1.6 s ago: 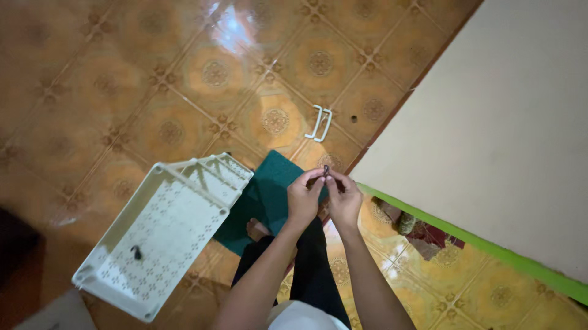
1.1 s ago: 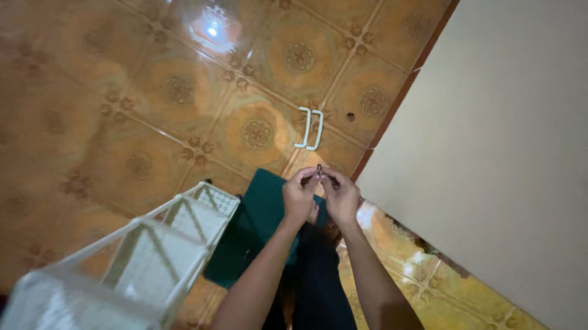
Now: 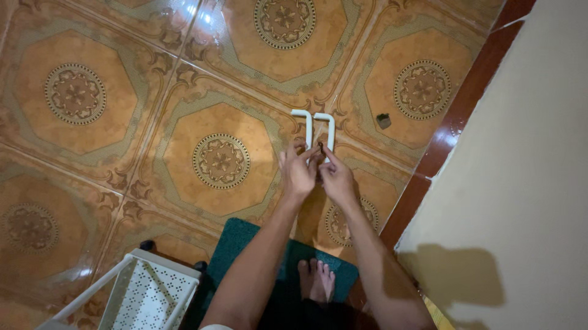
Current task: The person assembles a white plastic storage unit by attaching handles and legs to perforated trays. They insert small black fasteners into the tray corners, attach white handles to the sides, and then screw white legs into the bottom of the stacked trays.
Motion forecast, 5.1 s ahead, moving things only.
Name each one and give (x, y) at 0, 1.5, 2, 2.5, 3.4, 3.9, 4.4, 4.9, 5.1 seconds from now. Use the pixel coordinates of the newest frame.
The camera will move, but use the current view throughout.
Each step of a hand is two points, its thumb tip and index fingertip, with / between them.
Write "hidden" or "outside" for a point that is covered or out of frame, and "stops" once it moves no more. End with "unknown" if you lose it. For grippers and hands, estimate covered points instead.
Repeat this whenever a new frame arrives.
small black clip: outside outside outside outside outside outside outside (330, 206) (328, 195)
left hand: (314, 159)/(316, 146) outside outside outside outside outside outside (326, 212)/(327, 205) (323, 200)/(325, 194)
right hand: (323, 166)/(325, 147) outside outside outside outside outside outside/(340, 318) (335, 219)/(335, 202) (332, 209)/(332, 192)

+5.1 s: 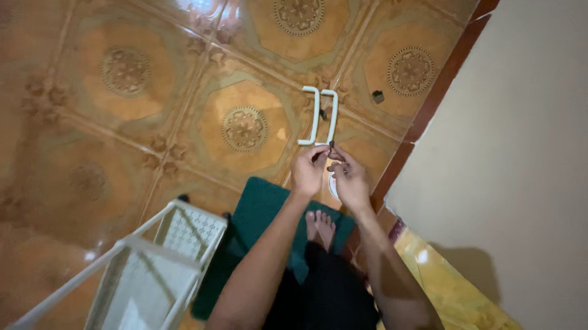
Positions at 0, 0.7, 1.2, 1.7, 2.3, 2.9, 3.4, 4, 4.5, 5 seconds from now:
small black clip: (331, 145) (322, 140) (320, 136) (324, 140) (324, 140) hidden hidden hidden hidden hidden
white tiered storage cart with posts: (156, 270) (156, 270) (156, 270) (156, 270) (156, 270) (156, 270) (156, 270) outside outside outside
left hand: (325, 152)/(327, 146) (315, 148)/(318, 139) (313, 148)/(314, 136) (317, 147)/(310, 127) (316, 159)/(300, 129) (271, 254)/(232, 232) outside outside outside outside
right hand: (335, 164)/(335, 146) (326, 159)/(325, 140) (320, 157)/(323, 133) (326, 155)/(338, 133) (320, 158)/(338, 128) (275, 257)/(279, 219) outside outside outside outside

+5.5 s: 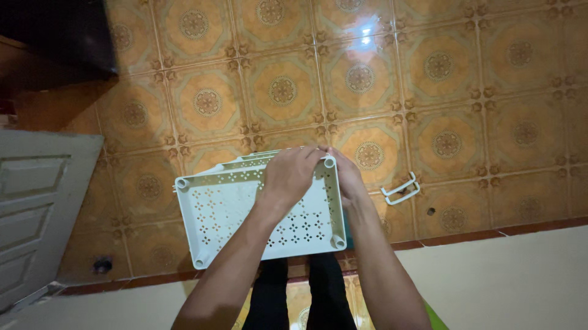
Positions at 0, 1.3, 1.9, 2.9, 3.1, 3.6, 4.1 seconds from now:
white perforated tray: (261, 212) (255, 190) (255, 190) (252, 193) (253, 189) (254, 189) (259, 203)
left hand: (315, 161)/(323, 155) (330, 227)/(328, 221) (328, 226)/(331, 221) (328, 230)/(330, 226) (330, 227)/(328, 224) (331, 224)/(330, 217) (283, 242)/(277, 233)
right hand: (331, 148)/(317, 148) (336, 199)/(325, 195) (337, 192)/(326, 188) (334, 189)/(322, 190) (341, 192)/(328, 190) (345, 196)/(338, 200) (318, 229)/(325, 224)

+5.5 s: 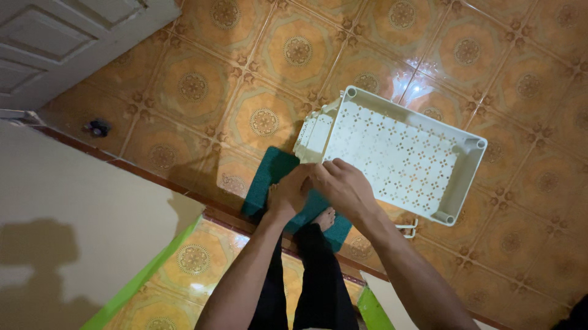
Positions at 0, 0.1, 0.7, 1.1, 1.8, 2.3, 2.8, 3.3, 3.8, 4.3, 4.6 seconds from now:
white perforated tray: (401, 156) (401, 159) (406, 168) (406, 168) (407, 177) (403, 172) (408, 174) (404, 172) (423, 158) (405, 175) (390, 180)
white tiered storage cart with posts: (314, 136) (317, 136) (323, 138) (323, 138) (316, 180) (313, 175) (315, 177) (310, 179) (325, 172) (309, 183) (403, 161)
left hand: (310, 178)/(312, 167) (311, 179)/(314, 167) (311, 183)/(310, 164) (313, 147)/(314, 133) (330, 145)/(338, 129) (337, 144)/(342, 134) (332, 144)/(343, 133) (331, 138)/(341, 132) (324, 149)/(341, 134) (326, 146)/(336, 136) (324, 132)/(337, 137)
right hand: (318, 181)/(320, 176) (316, 180)/(319, 174) (324, 185)/(333, 156) (364, 144)/(371, 133) (329, 132)/(347, 134) (332, 135)/(347, 133) (330, 136)/(347, 133) (331, 134)/(345, 134) (332, 143)/(348, 135) (332, 136)/(347, 137) (333, 130)/(348, 134)

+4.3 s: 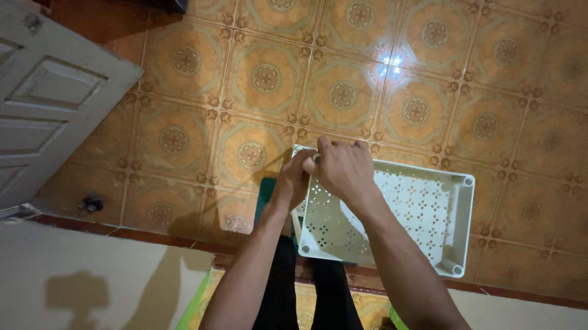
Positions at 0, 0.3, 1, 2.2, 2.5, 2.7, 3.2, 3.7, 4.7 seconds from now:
white perforated tray: (386, 215) (371, 223) (387, 221) (380, 208) (364, 197) (362, 196) (362, 196) (424, 215) (392, 179)
white tiered storage cart with posts: (298, 216) (388, 170) (306, 150) (245, 143) stops
left hand: (308, 165)/(315, 152) (303, 151)/(317, 151) (314, 164)/(319, 155) (316, 192)/(308, 177) (306, 186)/(297, 173) (312, 190)/(301, 169) (357, 218)/(330, 168) (434, 230)/(443, 182) (409, 173)/(412, 159)
right hand: (310, 159)/(326, 155) (310, 152)/(327, 152) (316, 157)/(327, 149) (304, 162)/(322, 149) (432, 192)/(449, 180) (427, 211)/(440, 194) (419, 221)/(451, 211) (460, 257)/(493, 264) (424, 208)/(430, 208)

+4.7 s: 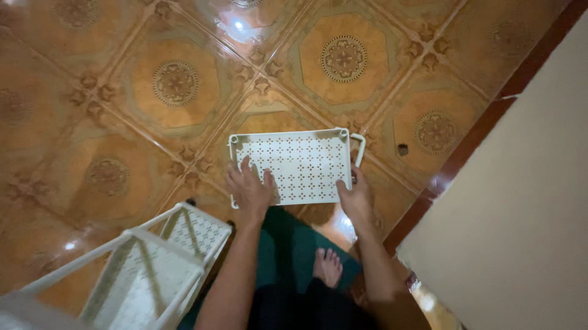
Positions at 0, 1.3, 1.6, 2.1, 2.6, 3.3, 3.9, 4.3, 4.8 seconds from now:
white perforated tray: (291, 169) (286, 144) stops
white tiered storage cart with posts: (147, 270) (147, 270) (147, 270) (147, 270) (147, 270) (147, 270) (147, 270) (147, 270) outside
left hand: (269, 172)/(246, 156) (289, 174)/(273, 150) (286, 174)/(272, 153) (280, 175)/(269, 152) (243, 232)/(221, 211) outside outside outside outside
right hand: (339, 181)/(349, 166) (295, 168)/(302, 148) (294, 168)/(299, 150) (289, 172)/(294, 150) (242, 229)/(238, 201) outside outside outside outside

